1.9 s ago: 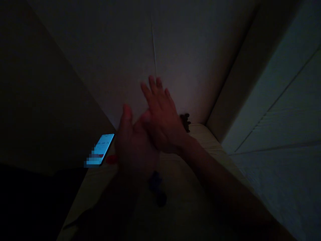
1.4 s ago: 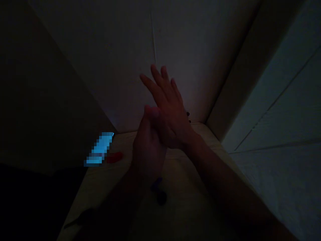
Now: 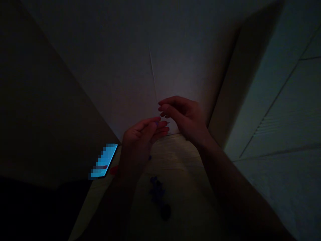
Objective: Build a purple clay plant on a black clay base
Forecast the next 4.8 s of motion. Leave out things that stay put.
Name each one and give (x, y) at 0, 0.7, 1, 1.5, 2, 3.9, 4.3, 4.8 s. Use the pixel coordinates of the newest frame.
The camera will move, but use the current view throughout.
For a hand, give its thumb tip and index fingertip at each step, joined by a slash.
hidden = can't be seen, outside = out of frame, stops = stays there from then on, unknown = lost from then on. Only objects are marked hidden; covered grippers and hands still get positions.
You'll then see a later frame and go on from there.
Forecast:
small purple clay leaf: (155, 125) hidden hidden hidden hidden (164, 163) (166, 159) (164, 168)
left hand: (158, 120)/(159, 119) (145, 117)/(148, 117) (143, 119)/(146, 118) (137, 120)/(141, 120) (150, 170)/(149, 177) (155, 179)/(158, 178) (157, 180)/(160, 178) (157, 182)/(160, 179)
right hand: (160, 105)/(157, 107) (155, 111)/(156, 111) (156, 109)/(164, 115) (154, 118)/(154, 114) (163, 156)/(165, 152) (163, 164)/(164, 160) (164, 158)/(166, 162) (161, 177)/(164, 174)

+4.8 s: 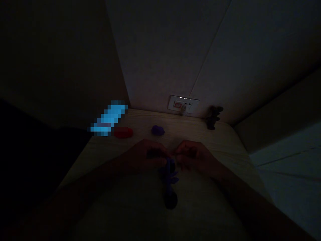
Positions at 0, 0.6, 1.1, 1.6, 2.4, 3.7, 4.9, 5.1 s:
small purple clay leaf: (180, 150) (173, 161) (174, 160) stops
right hand: (175, 159)/(176, 156) (174, 164)/(177, 159) (177, 153)/(176, 149) (174, 158)/(174, 156) stops

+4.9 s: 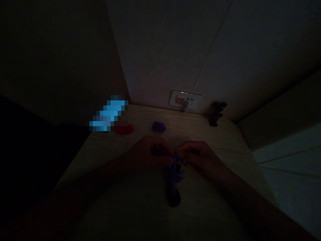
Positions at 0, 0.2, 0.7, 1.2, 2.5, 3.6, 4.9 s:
left hand: (175, 164)/(171, 157) (175, 164)/(171, 158) (176, 163)/(171, 157) (176, 163)/(171, 156) (177, 164)/(170, 157) (176, 164)/(171, 156) (172, 153)/(172, 155)
right hand: (177, 155)/(176, 155) (177, 155)/(176, 155) (177, 154)/(176, 154) (179, 152)/(174, 151) (177, 155)/(175, 154) (177, 156)/(175, 155) (180, 143)/(176, 148)

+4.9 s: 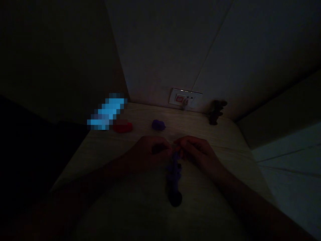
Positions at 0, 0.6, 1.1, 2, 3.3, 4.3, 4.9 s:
purple clay lump: (159, 125) (159, 125) (158, 125) (175, 129) (170, 130) (160, 123) (166, 123)
left hand: (172, 152)/(171, 154) (163, 132)/(162, 133) (162, 129)/(162, 120) (180, 132)/(179, 129) (175, 132)/(177, 131) (164, 122)/(164, 122) (165, 130)/(168, 117)
right hand: (179, 142)/(175, 147) (184, 136)/(181, 141) (182, 132)/(179, 132) (180, 134)/(178, 131) (175, 135)/(177, 135) (182, 125)/(182, 130) (186, 125)/(180, 124)

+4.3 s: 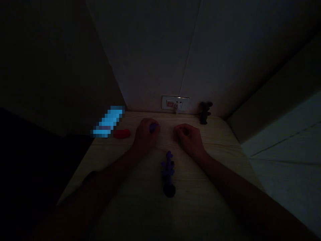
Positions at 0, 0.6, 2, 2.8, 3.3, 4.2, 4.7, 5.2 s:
purple clay lump: (153, 127) (159, 127) (161, 130) stops
left hand: (158, 126)/(158, 126) (160, 133)/(161, 121) (154, 129)/(156, 121) stops
right hand: (173, 127)/(174, 131) (176, 126)/(172, 126) (172, 131)/(170, 131) (175, 126)/(173, 132) (172, 131)/(172, 130) (173, 131)/(171, 130) (169, 137)/(173, 134) (169, 137)/(174, 136)

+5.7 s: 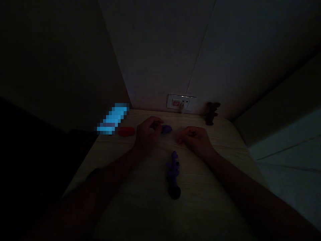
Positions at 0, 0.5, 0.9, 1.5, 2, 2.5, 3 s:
right hand: (175, 134)/(179, 137) (179, 129)/(179, 132) (177, 134)/(180, 130) (177, 134)/(181, 131) (177, 133)/(181, 132) (177, 133)/(177, 129) (182, 128)/(180, 126)

